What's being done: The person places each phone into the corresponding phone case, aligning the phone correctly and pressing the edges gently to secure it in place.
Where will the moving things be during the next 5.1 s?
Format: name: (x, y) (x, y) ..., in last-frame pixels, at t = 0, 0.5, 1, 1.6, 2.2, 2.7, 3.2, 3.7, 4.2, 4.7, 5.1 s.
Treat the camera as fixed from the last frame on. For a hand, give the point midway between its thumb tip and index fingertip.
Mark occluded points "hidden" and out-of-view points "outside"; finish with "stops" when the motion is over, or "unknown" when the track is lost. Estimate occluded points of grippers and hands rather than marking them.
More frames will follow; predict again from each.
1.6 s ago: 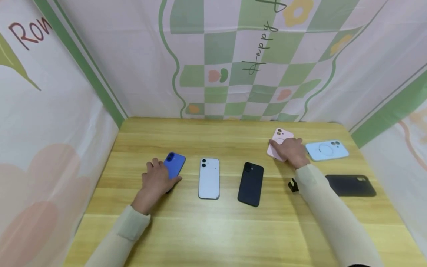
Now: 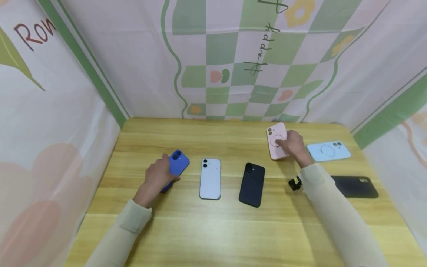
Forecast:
blue phone: (174, 168) (173, 167) (176, 159) (191, 161) (209, 167) (214, 171) (218, 174) (218, 173) (219, 172) (220, 174) (222, 177)
pink phone case: (278, 141) (277, 141) (274, 139) (262, 137) (247, 141) (234, 147) (223, 152) (218, 157) (218, 160) (219, 163) (222, 166)
left hand: (182, 170) (182, 162) (183, 150) (197, 149) (216, 154) (221, 155) (220, 149) (223, 152) (224, 154) (227, 158) (231, 161)
right hand: (288, 140) (289, 138) (284, 137) (273, 135) (257, 138) (245, 142) (235, 147) (230, 153) (231, 156) (240, 136) (236, 143)

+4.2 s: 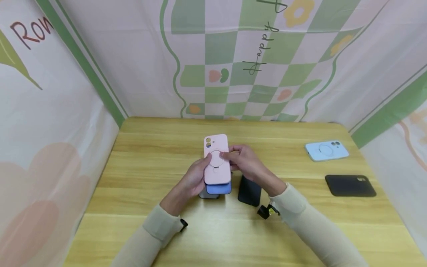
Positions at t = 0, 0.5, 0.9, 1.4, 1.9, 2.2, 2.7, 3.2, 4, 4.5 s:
pink phone case: (217, 159) (218, 163) (221, 166) (222, 169) (222, 172) (222, 173) (222, 176) stops
left hand: (223, 154) (226, 158) (230, 161) (231, 163) (232, 165) (233, 167) stops
right hand: (230, 155) (240, 135) (235, 142) (235, 146) (235, 148) (235, 148) (235, 150) (235, 152) stops

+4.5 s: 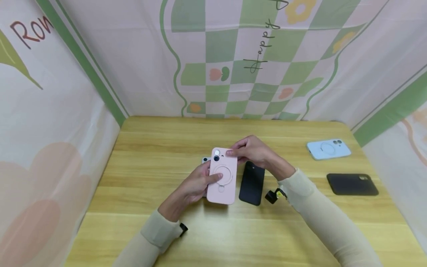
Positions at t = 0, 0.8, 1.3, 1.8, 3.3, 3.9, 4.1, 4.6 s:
blue phone: (222, 176) (220, 172) (217, 165) (213, 163) (218, 174) (215, 168) (213, 167) (210, 160)
pink phone case: (222, 176) (220, 172) (217, 165) (213, 163) (218, 174) (215, 168) (213, 167) (210, 160)
left hand: (233, 169) (230, 164) (224, 157) (219, 156) (223, 159) (218, 153) (215, 151) (208, 147)
right hand: (236, 154) (235, 151) (234, 152) (230, 159) (232, 171) (232, 171) (232, 174) (234, 168)

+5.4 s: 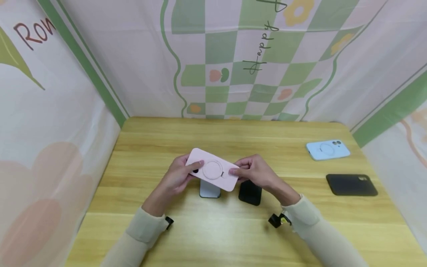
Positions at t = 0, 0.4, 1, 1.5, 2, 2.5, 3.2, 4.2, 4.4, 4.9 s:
blue phone: (213, 170) (214, 174) (215, 174) (212, 164) (210, 160) (212, 163) (212, 163) (212, 167) (212, 171) (213, 176)
pink phone case: (213, 170) (214, 174) (215, 174) (212, 164) (210, 160) (212, 163) (212, 163) (212, 167) (212, 171) (213, 176)
right hand: (239, 172) (240, 176) (240, 172) (238, 165) (236, 166) (238, 164) (238, 164) (238, 163) (237, 165) (228, 174)

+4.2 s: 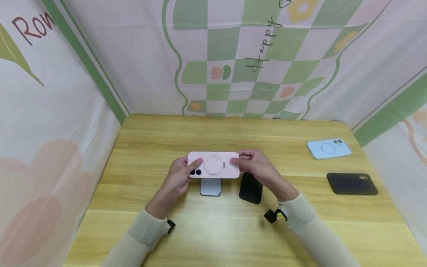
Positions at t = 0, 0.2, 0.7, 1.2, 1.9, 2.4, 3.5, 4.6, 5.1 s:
blue phone: (213, 165) (214, 169) (214, 174) (197, 167) (173, 178) (168, 178) stops
pink phone case: (213, 165) (214, 169) (213, 174) (197, 166) (173, 177) (168, 178) (169, 179) (165, 180) (165, 180)
left hand: (210, 157) (213, 161) (214, 162) (200, 159) (180, 168) (176, 170) (172, 176) (197, 162) (212, 168)
right hand: (240, 161) (238, 163) (229, 172) (212, 171) (188, 187) (184, 188) (187, 188) (258, 140) (314, 144)

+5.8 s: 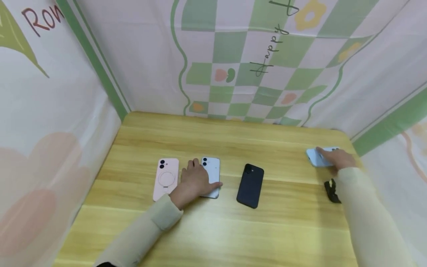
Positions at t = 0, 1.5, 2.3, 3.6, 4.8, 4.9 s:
white phone: (210, 177) (209, 174) (209, 174) (216, 165) (225, 175) (226, 176)
light blue phone case: (323, 156) (317, 150) (311, 147) (264, 139) (228, 158) (227, 158)
left hand: (219, 179) (215, 179) (218, 173) (226, 154) (226, 146) (227, 147)
right hand: (336, 154) (328, 151) (324, 147) (273, 139) (237, 156) (236, 157)

